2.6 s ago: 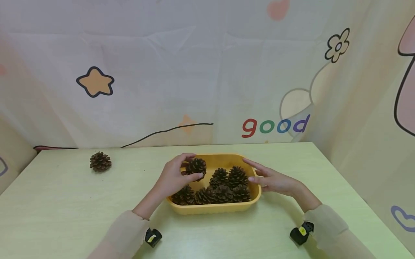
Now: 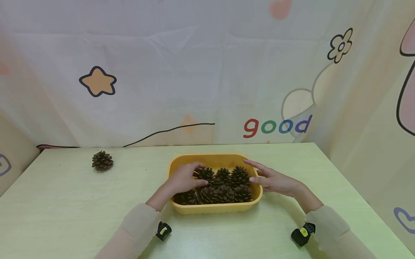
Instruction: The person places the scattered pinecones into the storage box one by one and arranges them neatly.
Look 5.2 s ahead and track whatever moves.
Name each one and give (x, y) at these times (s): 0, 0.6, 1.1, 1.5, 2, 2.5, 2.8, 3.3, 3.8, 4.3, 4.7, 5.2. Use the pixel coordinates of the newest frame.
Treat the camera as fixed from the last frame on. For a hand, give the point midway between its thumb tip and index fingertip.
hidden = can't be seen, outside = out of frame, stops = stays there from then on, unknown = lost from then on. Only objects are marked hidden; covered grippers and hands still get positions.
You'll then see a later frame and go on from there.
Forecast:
left hand: (209, 171) (209, 173) (204, 168) (192, 162) (173, 158) (151, 156) (134, 153) (117, 149) (109, 149) (109, 150) (113, 151) (116, 154)

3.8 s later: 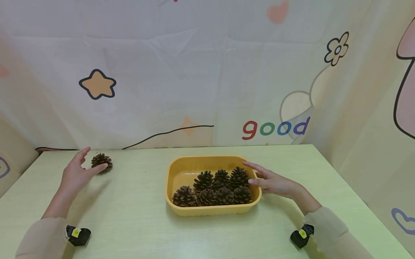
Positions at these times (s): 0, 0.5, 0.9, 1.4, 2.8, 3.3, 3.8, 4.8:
brown pinecone: (101, 163) (101, 163) (101, 163) (106, 163) (113, 166) (123, 168) (136, 169) (164, 165)
left hand: (108, 151) (109, 152) (112, 153) (115, 156) (121, 159) (130, 160) (143, 162) (171, 160)

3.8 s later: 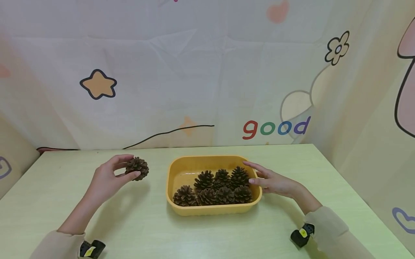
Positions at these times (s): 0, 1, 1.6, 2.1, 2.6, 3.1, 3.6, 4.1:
brown pinecone: (137, 169) (164, 164) (178, 168) (179, 170) (183, 173) (184, 175) (185, 178) (187, 180)
left hand: (144, 161) (171, 159) (184, 162) (187, 165) (191, 167) (193, 170) (193, 174) (192, 174)

